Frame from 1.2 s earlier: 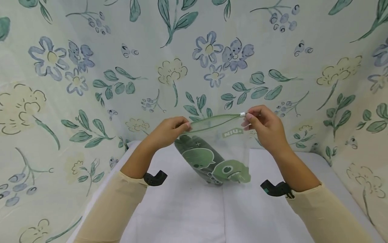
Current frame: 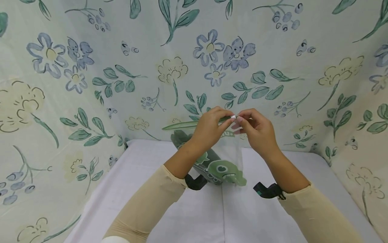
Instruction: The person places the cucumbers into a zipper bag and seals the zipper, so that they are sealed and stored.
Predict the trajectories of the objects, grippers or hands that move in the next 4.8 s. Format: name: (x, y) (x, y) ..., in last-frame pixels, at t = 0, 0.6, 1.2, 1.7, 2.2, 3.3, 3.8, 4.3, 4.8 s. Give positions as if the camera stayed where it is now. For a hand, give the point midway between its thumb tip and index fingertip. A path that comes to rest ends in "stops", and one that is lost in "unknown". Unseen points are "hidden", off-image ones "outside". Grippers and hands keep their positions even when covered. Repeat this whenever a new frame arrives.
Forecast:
clear green-printed zipper bag with cucumbers: (213, 150) (212, 151) (213, 150) (214, 149) (215, 149) (219, 149) (222, 149) stops
left hand: (238, 118) (236, 120) (232, 120) (227, 120) (224, 121) (220, 121) (215, 122) (209, 121) (207, 121)
right hand: (240, 119) (240, 120) (242, 120) (243, 119) (247, 119) (259, 119) (264, 118) (268, 118) (270, 118)

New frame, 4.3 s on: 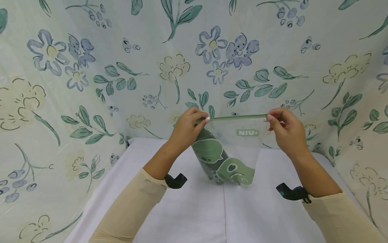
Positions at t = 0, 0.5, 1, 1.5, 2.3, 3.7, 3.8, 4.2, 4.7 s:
clear green-printed zipper bag with cucumbers: (227, 148) (228, 148) (229, 148) (230, 148) (231, 148) (221, 125) (221, 127) (221, 139) (221, 156)
left hand: (212, 119) (209, 119) (205, 118) (199, 118) (194, 118) (189, 106) (190, 109) (191, 127) (193, 160)
right hand: (272, 116) (274, 116) (277, 117) (279, 118) (281, 118) (263, 102) (264, 107) (268, 128) (266, 160)

